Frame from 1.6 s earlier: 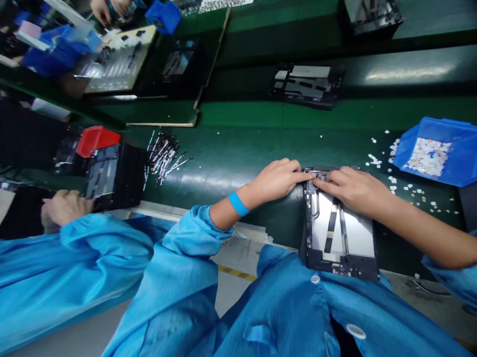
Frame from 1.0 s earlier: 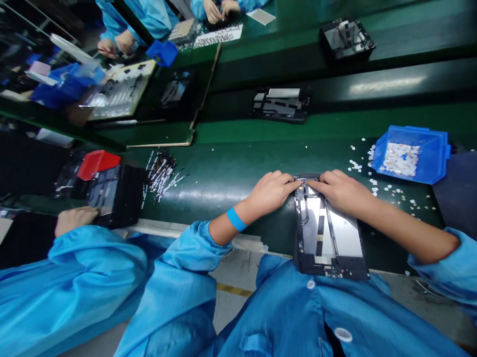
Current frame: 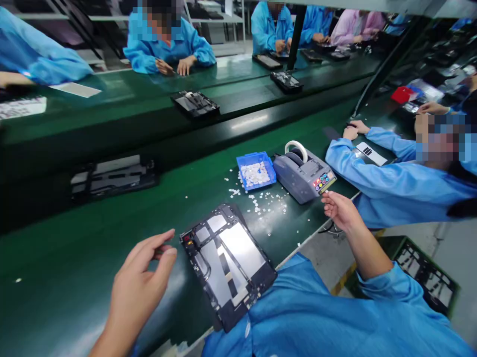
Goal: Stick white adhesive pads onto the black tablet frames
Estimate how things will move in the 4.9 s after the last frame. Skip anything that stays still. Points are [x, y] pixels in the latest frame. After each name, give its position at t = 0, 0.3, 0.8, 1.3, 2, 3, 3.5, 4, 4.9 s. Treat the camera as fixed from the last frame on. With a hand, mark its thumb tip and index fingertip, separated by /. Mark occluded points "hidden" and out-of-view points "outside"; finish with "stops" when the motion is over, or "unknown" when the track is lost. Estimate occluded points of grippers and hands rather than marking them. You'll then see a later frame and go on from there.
black tablet frame: [227, 264] [227, 264] [227, 264] [227, 264] [227, 264] [227, 264] [227, 264] [231, 266] outside
small strip of tape: [323, 195] [321, 195] [196, 244] hidden hidden hidden hidden hidden hidden
left hand: [174, 245]/[177, 234] [171, 252]/[172, 241] [196, 253]/[196, 244] [181, 261]/[185, 263] [183, 246]/[186, 248] [190, 239]/[193, 240] [193, 239]/[188, 234] [187, 250]/[179, 239] outside
right hand: [326, 192]/[324, 196] [321, 197]/[324, 203] [194, 248]/[200, 253] [210, 230]/[201, 230] [213, 229]/[199, 234] [213, 228]/[198, 234] [213, 229]/[199, 233] [219, 225]/[209, 225] [75, 211]/[90, 211]

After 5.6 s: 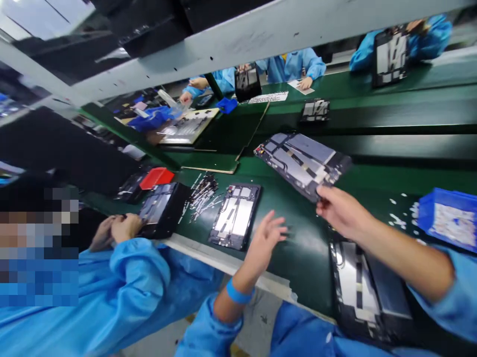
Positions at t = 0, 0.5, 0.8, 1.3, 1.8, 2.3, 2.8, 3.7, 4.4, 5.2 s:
black tablet frame: [302, 164] [375, 275] [374, 274] [380, 291] [385, 294] [382, 292] stops
left hand: [276, 227]/[276, 211] [355, 265]/[354, 249] [345, 268]/[340, 235] [342, 228]/[342, 227] [343, 229]/[347, 232] [347, 238]/[348, 237] [349, 241]/[349, 241] [346, 239]/[345, 240] [345, 237]/[343, 238] [338, 231]/[343, 226]
right hand: [311, 186]/[315, 190] [433, 342]/[414, 307] [419, 336]/[407, 299] [436, 313]/[420, 284] [351, 234]/[347, 238] [357, 238]/[353, 240] [377, 240]/[376, 247] [358, 236]/[352, 241] [400, 230]/[398, 234] [355, 227]/[362, 239]

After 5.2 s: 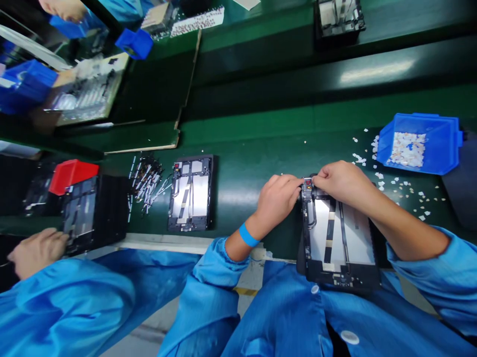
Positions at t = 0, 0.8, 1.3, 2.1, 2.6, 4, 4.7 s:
black tablet frame: [339, 232] [339, 232] [339, 232] [339, 232] [328, 221] [339, 235] [339, 235]
left hand: [299, 188]/[305, 182] [295, 189]/[307, 185] [288, 185]/[299, 179] [295, 192]/[299, 180] [307, 179]/[303, 173] [305, 199]/[305, 201] [308, 188]/[308, 191]
right hand: [317, 180]/[323, 190] [320, 181]/[317, 182] [325, 191]/[307, 185] [435, 216]/[425, 209] outside [332, 189]/[317, 181] [334, 186]/[317, 181]

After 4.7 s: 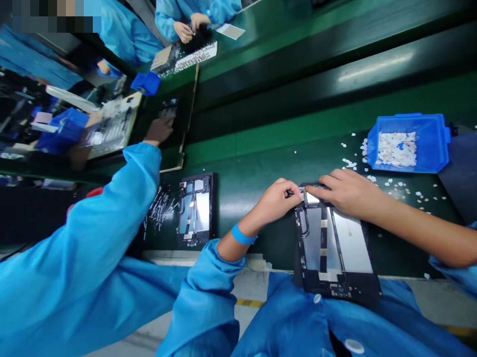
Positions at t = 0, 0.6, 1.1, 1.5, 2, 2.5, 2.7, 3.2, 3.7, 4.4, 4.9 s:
black tablet frame: [335, 242] [335, 242] [335, 242] [335, 242] [335, 242] [335, 242] [335, 242] [318, 239] [186, 215] stops
left hand: [299, 198]/[299, 201] [299, 192]/[300, 195] [300, 191]/[299, 194] [300, 192]/[295, 188] [298, 192]/[297, 187] [301, 193]/[299, 185] [299, 195]/[294, 182] [290, 237]/[285, 211] [188, 213]/[185, 204] [295, 198]/[300, 199] [300, 204]/[303, 202]
right hand: [325, 193]/[309, 190] [325, 193]/[308, 189] [325, 193]/[308, 189] [325, 193]/[308, 189] [326, 193]/[309, 189] [324, 193]/[308, 188] [333, 191]/[318, 185] [348, 258]/[341, 219] [349, 214]/[342, 199] [308, 198]/[299, 198] [307, 198]/[305, 201]

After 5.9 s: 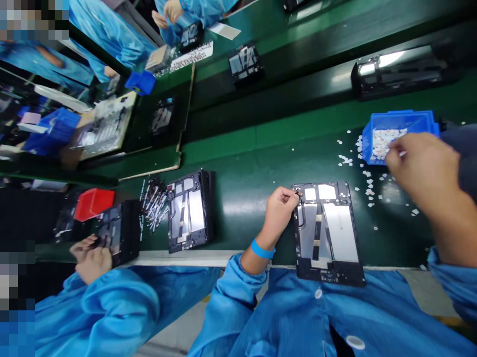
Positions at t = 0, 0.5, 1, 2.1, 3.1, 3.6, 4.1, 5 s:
left hand: [298, 195]/[296, 196] [298, 197]/[297, 200] [287, 197]/[289, 199] [288, 197]/[298, 189] [283, 196]/[291, 192] [288, 199]/[295, 193] [289, 197]/[297, 188] [333, 219]/[334, 206]
right hand: [379, 156]/[376, 158] [305, 193]/[303, 197] [350, 171]/[347, 175] [307, 186]/[310, 191] [315, 197]/[300, 191] [315, 196]/[302, 195] outside [366, 217]/[362, 219]

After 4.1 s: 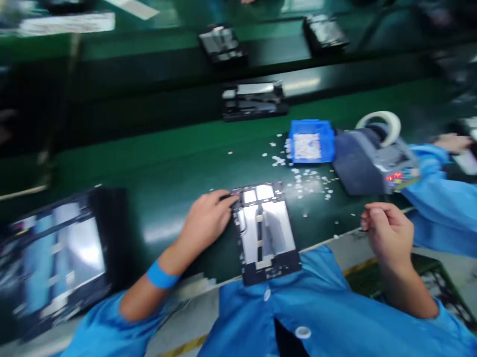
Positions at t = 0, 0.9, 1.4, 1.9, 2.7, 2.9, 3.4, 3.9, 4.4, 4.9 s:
left hand: [231, 205]/[240, 194] [271, 219]/[271, 206] [230, 213]/[232, 217] [236, 214]/[242, 208] [241, 194]/[243, 197] stops
right hand: [370, 206]/[367, 206] [297, 210]/[296, 213] [261, 197]/[251, 193] stops

